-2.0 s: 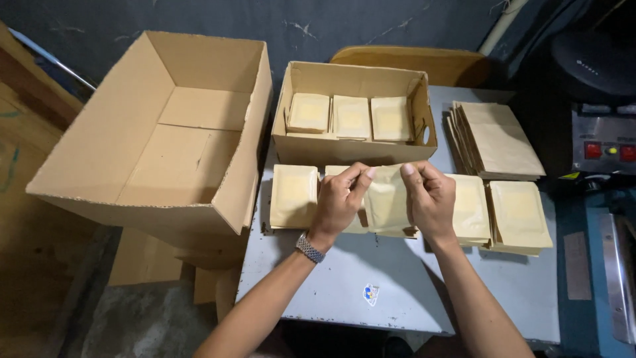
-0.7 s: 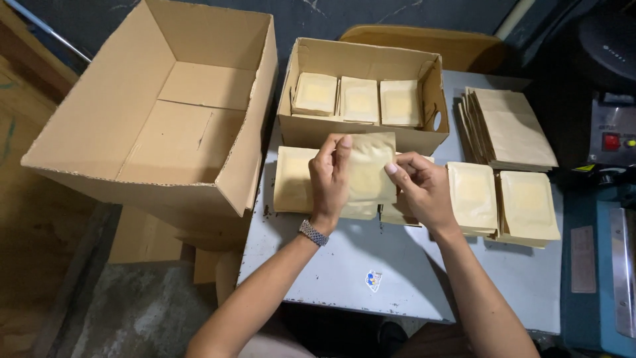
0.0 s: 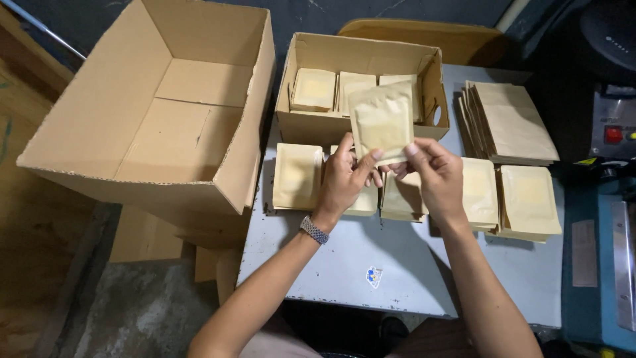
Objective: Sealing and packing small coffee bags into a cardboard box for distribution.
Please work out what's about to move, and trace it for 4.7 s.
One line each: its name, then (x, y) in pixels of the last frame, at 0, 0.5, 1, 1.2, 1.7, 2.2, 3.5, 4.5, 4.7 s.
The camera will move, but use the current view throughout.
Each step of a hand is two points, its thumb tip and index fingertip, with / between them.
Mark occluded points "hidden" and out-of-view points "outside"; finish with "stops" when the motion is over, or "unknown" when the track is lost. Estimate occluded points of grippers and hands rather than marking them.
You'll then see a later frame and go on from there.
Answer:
small kraft coffee bag: (383, 123) (420, 163) (403, 139) (404, 136) (401, 148) (404, 159) (402, 139) (428, 131) (444, 127)
left hand: (380, 150)/(374, 148) (397, 170)/(395, 185) (381, 153)/(385, 161) (381, 150)/(382, 147) (372, 146)/(379, 164) (374, 157)/(383, 168) (395, 168)/(384, 156) (344, 130)/(347, 112) (313, 119)/(318, 111)
right hand: (409, 147)/(403, 142) (419, 138)/(421, 145) (395, 151)/(404, 148) (406, 145)/(407, 146) (421, 150)/(413, 140) (421, 145)/(425, 147) (414, 144)/(415, 149) (450, 135)/(461, 116) (468, 130)/(480, 113)

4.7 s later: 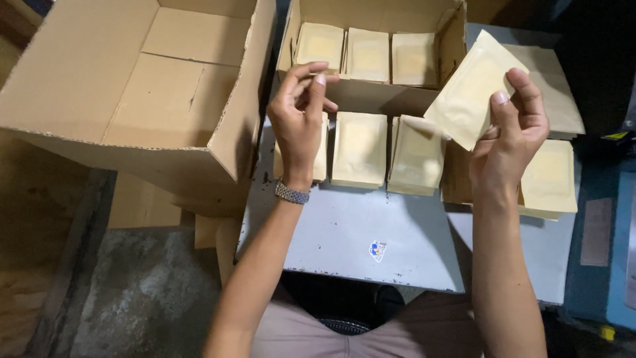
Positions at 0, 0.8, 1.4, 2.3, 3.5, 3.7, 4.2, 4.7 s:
small kraft coffee bag: (475, 91) (530, 91) (529, 150) (497, 148) stops
left hand: (320, 78)/(325, 68) (358, 95)/(363, 87) (364, 98)/(370, 93) (353, 96)/(361, 89) (304, 76)/(311, 61) (301, 74)/(307, 61) (299, 76)/(303, 60) (299, 78)/(302, 64)
right hand: (496, 96)/(512, 76) (556, 91)/(571, 75) (533, 138)/(543, 118) (530, 143)/(539, 133) (345, 69)/(348, 70) (337, 71)/(342, 77) (336, 70)/(342, 74) (335, 77)/(336, 74)

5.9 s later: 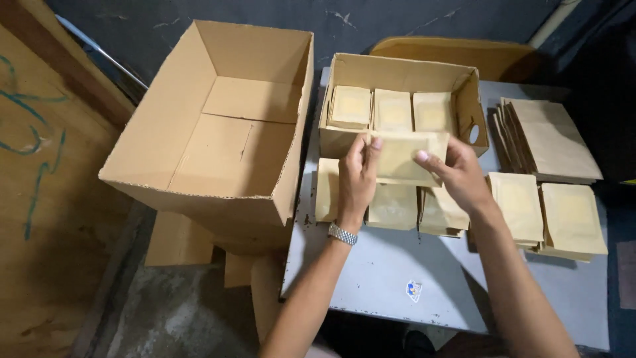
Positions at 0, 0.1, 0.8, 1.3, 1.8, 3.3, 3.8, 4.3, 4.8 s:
small kraft coffee bag: (407, 158) (410, 162) (425, 177) (418, 169) (410, 164) (415, 150) (408, 148) (433, 169) (440, 154)
left hand: (378, 143)/(380, 157) (382, 146)/(383, 162) (404, 154)/(407, 166) (384, 153)/(393, 158) (365, 151)/(376, 154) (405, 155)/(392, 150) (396, 150)/(382, 143) (427, 171)/(413, 159) (418, 168)/(405, 149)
right hand: (420, 155)/(425, 150) (431, 145)/(435, 170) (463, 156)/(454, 178) (451, 165)/(442, 186) (447, 165)/(441, 189) (442, 162)/(442, 170) (438, 164)/(438, 171) (479, 150)/(468, 163) (474, 151)/(466, 161)

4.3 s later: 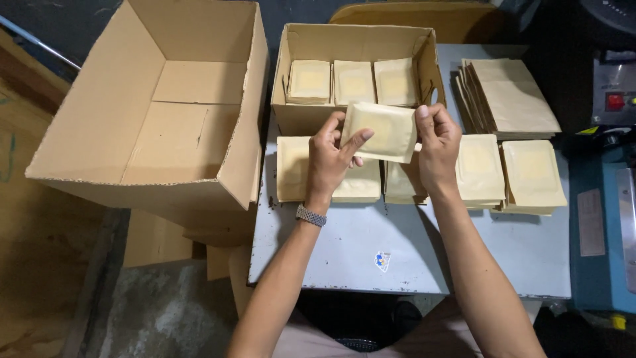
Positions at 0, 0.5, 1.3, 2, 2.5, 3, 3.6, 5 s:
small kraft coffee bag: (381, 132) (386, 115) (396, 136) (559, 209) outside outside outside outside
left hand: (371, 133)/(358, 123) (362, 131)/(349, 113) (370, 144)/(365, 141) (533, 207)/(509, 191) (617, 237)/(589, 221) (629, 226)/(599, 213) (602, 208)/(616, 189) (570, 225)/(615, 202)
right hand: (427, 107)/(418, 122) (421, 109)/(415, 120) (433, 153)/(441, 140) unknown

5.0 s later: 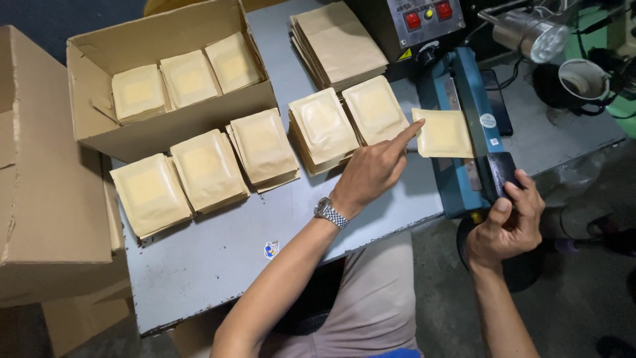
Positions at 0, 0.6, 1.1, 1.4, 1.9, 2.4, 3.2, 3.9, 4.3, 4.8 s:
small kraft coffee bag: (444, 133) (445, 134) (443, 135) (442, 134) (441, 135) (439, 134) (433, 145) (441, 140) stops
left hand: (400, 154)/(418, 121) (400, 156)/(420, 125) (403, 160)/(426, 130) (400, 162)/(426, 130) (401, 160)/(424, 130) (403, 153)/(415, 126) (407, 140)/(396, 119) (431, 166)/(421, 130) (430, 167)/(421, 130) (418, 149)/(414, 121)
right hand: (504, 201)/(509, 186) (504, 202)/(508, 186) (504, 203)/(508, 187) (503, 203)/(508, 188) (504, 205)/(508, 189) (508, 201)/(516, 183) (532, 181)/(545, 160) (511, 187)/(522, 174) (502, 195)/(510, 182) (500, 202)/(506, 189)

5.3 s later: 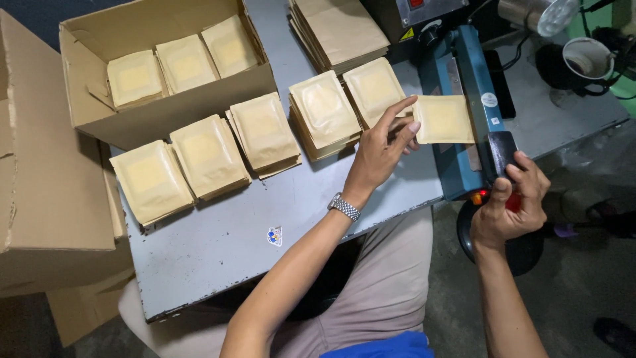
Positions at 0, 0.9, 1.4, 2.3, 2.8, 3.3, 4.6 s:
small kraft coffee bag: (444, 119) (443, 120) (445, 119) (446, 120) (447, 124) (446, 128) (308, 145)
blue heat sealer arm with black handle: (487, 102) (487, 102) (489, 102) (489, 103) (492, 107) (491, 111) (519, 123)
left hand: (418, 125)/(415, 98) (417, 126)/(413, 97) (417, 126)/(414, 98) (418, 127)/(416, 99) (425, 140)/(430, 123) (425, 147)/(432, 127) (318, 199)/(304, 175)
right hand: (502, 183)/(509, 167) (504, 181)/(510, 168) (504, 182)/(510, 168) (504, 184)/(511, 168) (506, 186)/(514, 171) (505, 190)/(515, 175) (335, 136)/(329, 122)

